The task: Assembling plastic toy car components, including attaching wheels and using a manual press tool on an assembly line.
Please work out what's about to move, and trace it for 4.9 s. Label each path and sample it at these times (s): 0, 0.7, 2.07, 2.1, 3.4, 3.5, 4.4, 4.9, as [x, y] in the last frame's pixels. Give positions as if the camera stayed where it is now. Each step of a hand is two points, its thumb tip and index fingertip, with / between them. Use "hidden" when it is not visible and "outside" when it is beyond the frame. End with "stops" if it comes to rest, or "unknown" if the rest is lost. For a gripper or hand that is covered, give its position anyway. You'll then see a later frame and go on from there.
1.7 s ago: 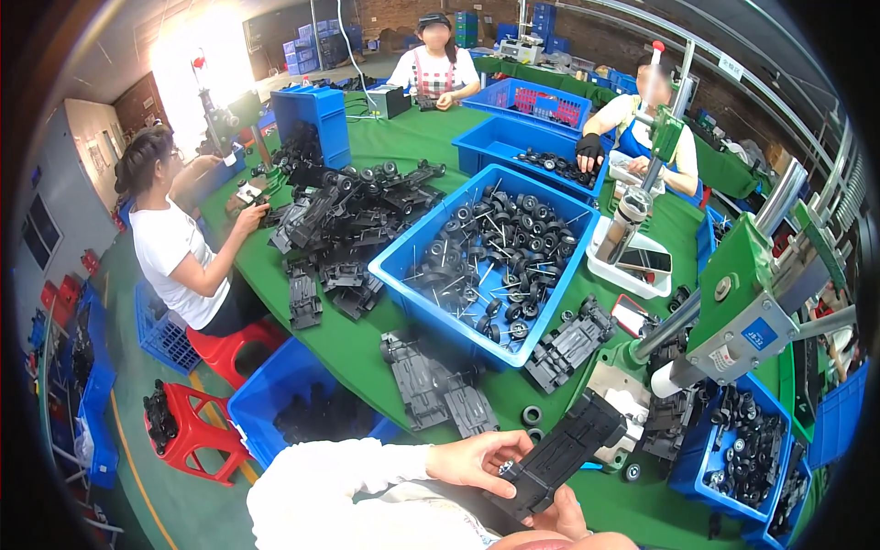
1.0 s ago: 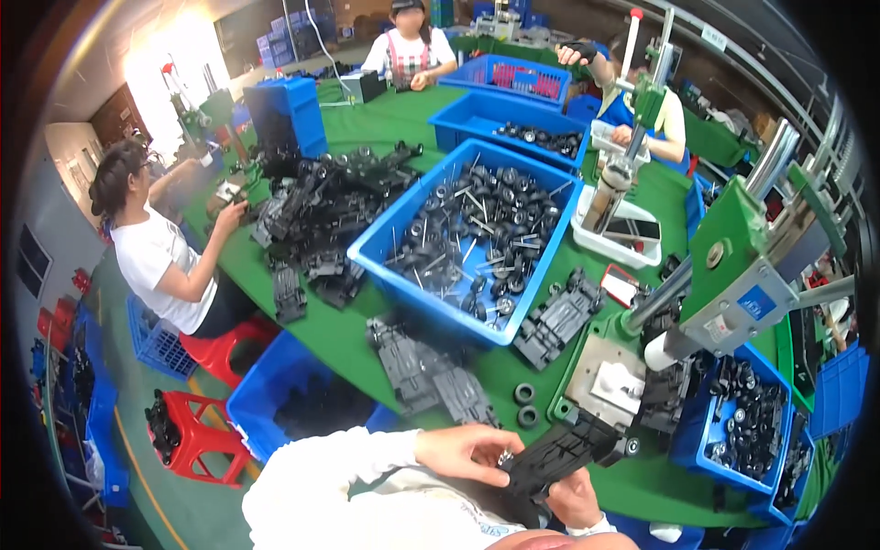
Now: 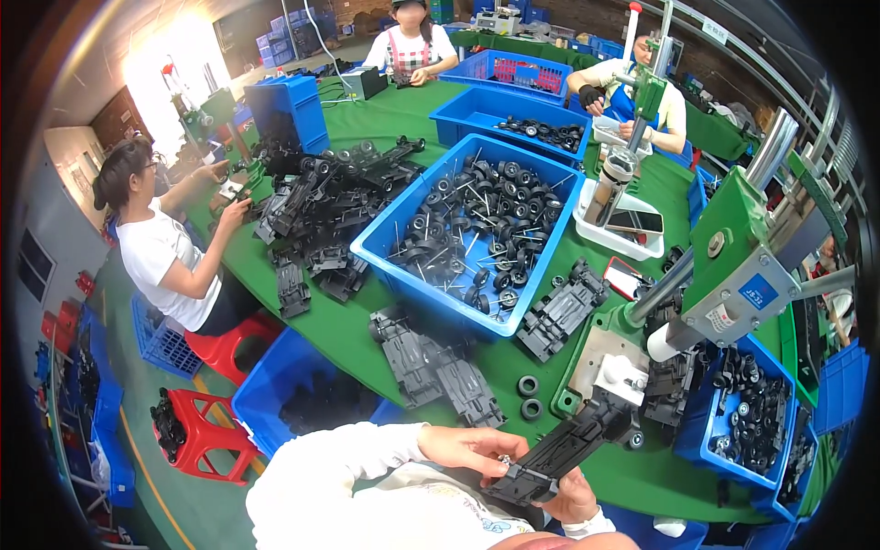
black plastic toy car chassis: [561, 451] [585, 482] [565, 441] [564, 439] [566, 431] [549, 434] [554, 444] [567, 442]
left hand: [505, 471]/[526, 469] [518, 453]/[543, 433] [502, 487]/[502, 477] [502, 487]/[502, 477] [494, 484]/[489, 469] [494, 485]/[489, 470] [491, 486]/[492, 477] [502, 489]/[514, 482]
right hand: [565, 477]/[539, 454] [589, 483]/[564, 457] [573, 504]/[546, 464] [572, 504]/[544, 465] [568, 487]/[530, 464] [566, 485]/[529, 464] unknown

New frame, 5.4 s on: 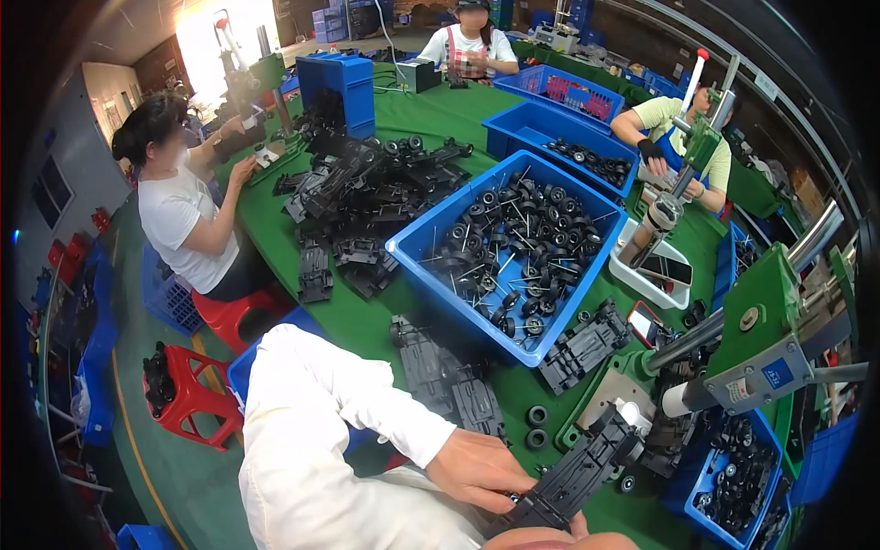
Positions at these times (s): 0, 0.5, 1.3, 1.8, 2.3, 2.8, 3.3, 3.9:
black plastic toy car chassis: [573, 476] [570, 474] [563, 474] [562, 478] [552, 473] [577, 471] [561, 457] [556, 453]
left hand: [504, 510]/[525, 496] [512, 504]/[515, 496] [499, 507]/[510, 490] [503, 491]/[502, 494] [503, 499]/[522, 486] [514, 505]/[532, 481] [506, 489]/[507, 466] [492, 485]/[510, 469]
right hand: [559, 521]/[544, 488] [554, 549]/[549, 485] [547, 533]/[543, 494] [537, 546]/[544, 505] [553, 518]/[535, 483] [570, 485]/[558, 486] [556, 477]/[538, 467] [557, 472]/[534, 464]

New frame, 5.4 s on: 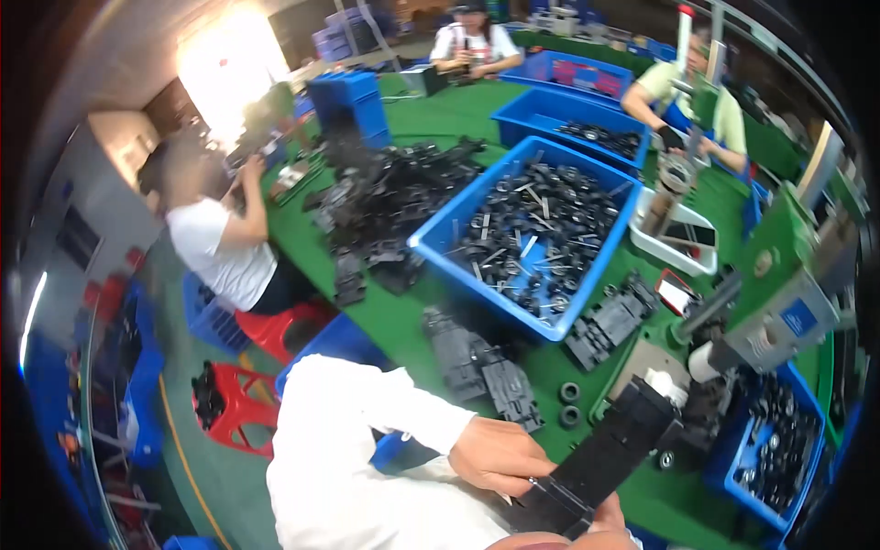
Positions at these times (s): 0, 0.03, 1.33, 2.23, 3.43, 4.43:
black plastic toy car chassis: [600, 458] [601, 457] [548, 443] [553, 466] [564, 471] [567, 485]
left hand: [520, 491]/[538, 477] [521, 489]/[540, 475] [484, 480]/[509, 483] [485, 492]/[510, 495] [502, 502]/[497, 501] [486, 505]/[477, 495]
right hand: [572, 534]/[557, 481] [573, 533]/[559, 480] [543, 508]/[540, 455] [531, 538]/[523, 489] [554, 530]/[550, 486] [539, 546]/[540, 502]

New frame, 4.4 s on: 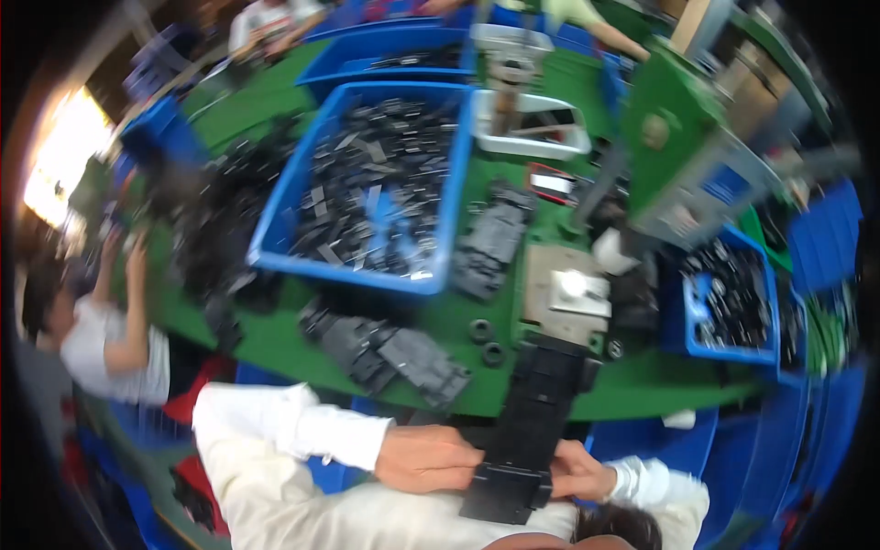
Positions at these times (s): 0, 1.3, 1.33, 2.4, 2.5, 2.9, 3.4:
black plastic toy car chassis: [531, 428] [526, 419] [526, 419] [556, 406] [557, 403] [550, 380] [549, 371]
left hand: [464, 488]/[451, 480] [475, 473]/[491, 467] [474, 472]/[492, 466] [487, 472]/[480, 472] [489, 468]/[480, 472] [489, 443]/[479, 439] [491, 426]/[478, 444]
right hand: [541, 494]/[514, 454] [541, 490]/[511, 446] [541, 490]/[512, 446] [554, 480]/[527, 440] [560, 485]/[528, 439] [571, 455]/[539, 412] [564, 439]/[536, 395]

